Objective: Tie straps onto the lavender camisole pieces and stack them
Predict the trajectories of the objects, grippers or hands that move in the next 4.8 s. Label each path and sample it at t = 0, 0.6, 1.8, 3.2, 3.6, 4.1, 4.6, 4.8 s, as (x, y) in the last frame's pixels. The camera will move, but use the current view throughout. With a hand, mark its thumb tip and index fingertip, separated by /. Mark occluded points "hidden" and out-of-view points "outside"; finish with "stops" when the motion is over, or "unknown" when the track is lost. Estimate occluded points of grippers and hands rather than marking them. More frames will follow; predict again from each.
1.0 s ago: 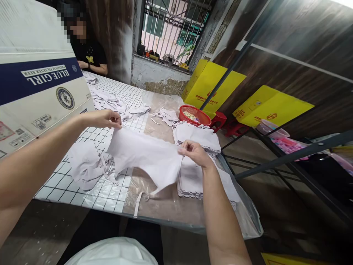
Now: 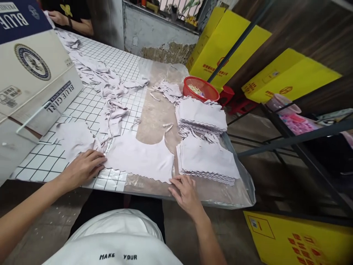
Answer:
lavender camisole: (139, 159) (145, 159) (139, 158) (138, 157) (139, 157) (139, 157) (137, 151) (137, 152)
left hand: (102, 163)/(106, 161) (131, 153)/(133, 146) (165, 152)/(169, 145) (156, 142)/(162, 143) (180, 182)/(181, 174) (161, 139)/(161, 142) (161, 158)/(156, 166) (161, 163)/(157, 170)
right hand: (171, 186)/(169, 180) (171, 156)/(171, 148) (167, 139)/(167, 141) (169, 142)/(170, 142) (172, 133)/(172, 134) (161, 136)/(162, 136) (158, 155)/(156, 157) (156, 160)/(155, 162)

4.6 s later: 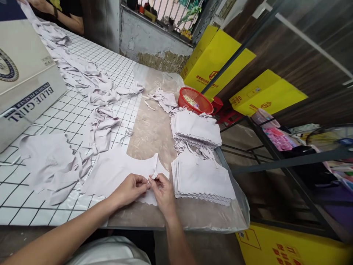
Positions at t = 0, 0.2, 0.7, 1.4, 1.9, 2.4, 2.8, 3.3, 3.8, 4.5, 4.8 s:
left hand: (154, 183)/(148, 191) (153, 190)/(148, 196) (149, 173)/(149, 168) (148, 171)/(150, 173) (149, 172)/(150, 174) (149, 172)/(149, 175) (149, 172)/(149, 175) (149, 172)/(145, 175) (149, 172)/(148, 174) (152, 169)/(152, 171) (153, 169)/(150, 172)
right hand: (150, 178)/(148, 179) (148, 184)/(146, 186) (170, 157)/(169, 161) (154, 167)/(154, 172) (154, 168)/(155, 173) (155, 169)/(154, 173) (154, 169)/(153, 174) (150, 167)/(150, 171) (158, 159)/(162, 157) (150, 153)/(154, 153) (161, 139)/(165, 137)

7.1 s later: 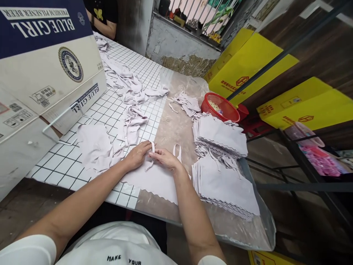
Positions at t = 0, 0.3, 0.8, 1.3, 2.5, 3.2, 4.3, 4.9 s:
left hand: (145, 151)/(157, 145) (142, 151)/(156, 142) (145, 148)/(153, 142) (152, 154)/(152, 156) (148, 160)/(149, 161) (148, 160)/(146, 161) (124, 169)/(119, 167) (124, 180)/(116, 182)
right hand: (147, 152)/(150, 158) (157, 168)/(159, 174) (158, 158)/(157, 161) (155, 151)/(154, 151) (153, 157)/(154, 159) (150, 157)/(149, 158) (182, 197)/(185, 203) (181, 203)/(187, 205)

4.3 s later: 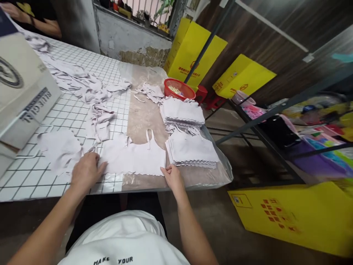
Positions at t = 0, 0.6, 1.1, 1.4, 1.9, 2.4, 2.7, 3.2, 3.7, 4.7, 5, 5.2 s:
lavender camisole: (134, 158) (136, 164) (147, 185) (161, 170) (202, 104) (200, 147) (200, 150) (199, 149) (201, 148) stops
left hand: (104, 161)/(99, 161) (107, 170)/(99, 173) (110, 176)/(101, 166) (115, 134)/(109, 130) (181, 86)/(178, 87) (191, 153)/(183, 155) (193, 156)/(184, 159) (179, 144)/(177, 146) (176, 129)/(178, 130) (188, 119)/(186, 122) (182, 128)/(178, 127) (183, 132)/(179, 131)
right hand: (163, 168)/(166, 171) (162, 172)/(167, 172) (176, 168)/(181, 166) (200, 138)/(204, 136) (223, 102)/(224, 99) (224, 151)/(222, 150) (222, 157)/(219, 156) (210, 151)/(208, 148) (177, 153)/(176, 149) stops

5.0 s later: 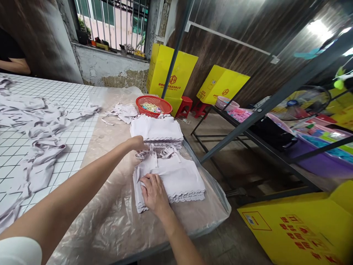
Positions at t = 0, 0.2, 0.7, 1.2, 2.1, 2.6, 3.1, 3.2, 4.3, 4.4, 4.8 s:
lavender camisole: (171, 175) (171, 175) (171, 175) (172, 175) (172, 175) (171, 178) (157, 180) stops
lavender camisole: outside outside outside outside outside outside outside outside (2, 215) (17, 214) (48, 198)
left hand: (149, 150)/(143, 150) (151, 155)/(146, 155) (149, 153)/(147, 155) (146, 145)/(148, 144) (154, 136)/(142, 145) (156, 151)/(155, 144) (91, 186)/(93, 172) (14, 197)/(8, 191) outside outside outside
right hand: (143, 185)/(140, 181) (143, 185)/(140, 181) (150, 171)/(151, 163) (145, 174)/(149, 162) (146, 174)/(149, 161) (146, 174)/(154, 158) (139, 172)/(152, 153) (110, 184)/(119, 169) outside/(6, 202) (1, 204)/(12, 206) (66, 174)/(67, 175)

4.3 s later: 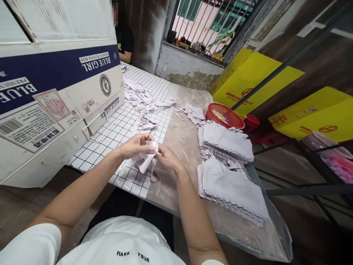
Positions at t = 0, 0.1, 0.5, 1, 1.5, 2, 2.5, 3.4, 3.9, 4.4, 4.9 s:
lavender camisole: (146, 156) (149, 159) (165, 159) (156, 164) (152, 163) (157, 157) (176, 138) (163, 161) (175, 151) (175, 153) (167, 150)
left hand: (154, 149)/(151, 146) (150, 153)/(149, 149) (139, 147)/(139, 146) (141, 150)/(137, 152) (144, 162)/(145, 161) (152, 141)/(151, 144) (150, 121)/(150, 124) (179, 158)/(172, 156) (183, 132)/(180, 140) (182, 132)/(172, 136) (177, 128)/(173, 132)
right hand: (152, 152)/(150, 150) (157, 151)/(155, 154) (190, 152)/(183, 152) (182, 156)/(183, 160) (155, 162)/(156, 160) (174, 148)/(170, 144) (202, 142)/(197, 140) (177, 144)/(177, 149) (194, 150)/(176, 149) (197, 151)/(198, 152) (169, 153)/(166, 153)

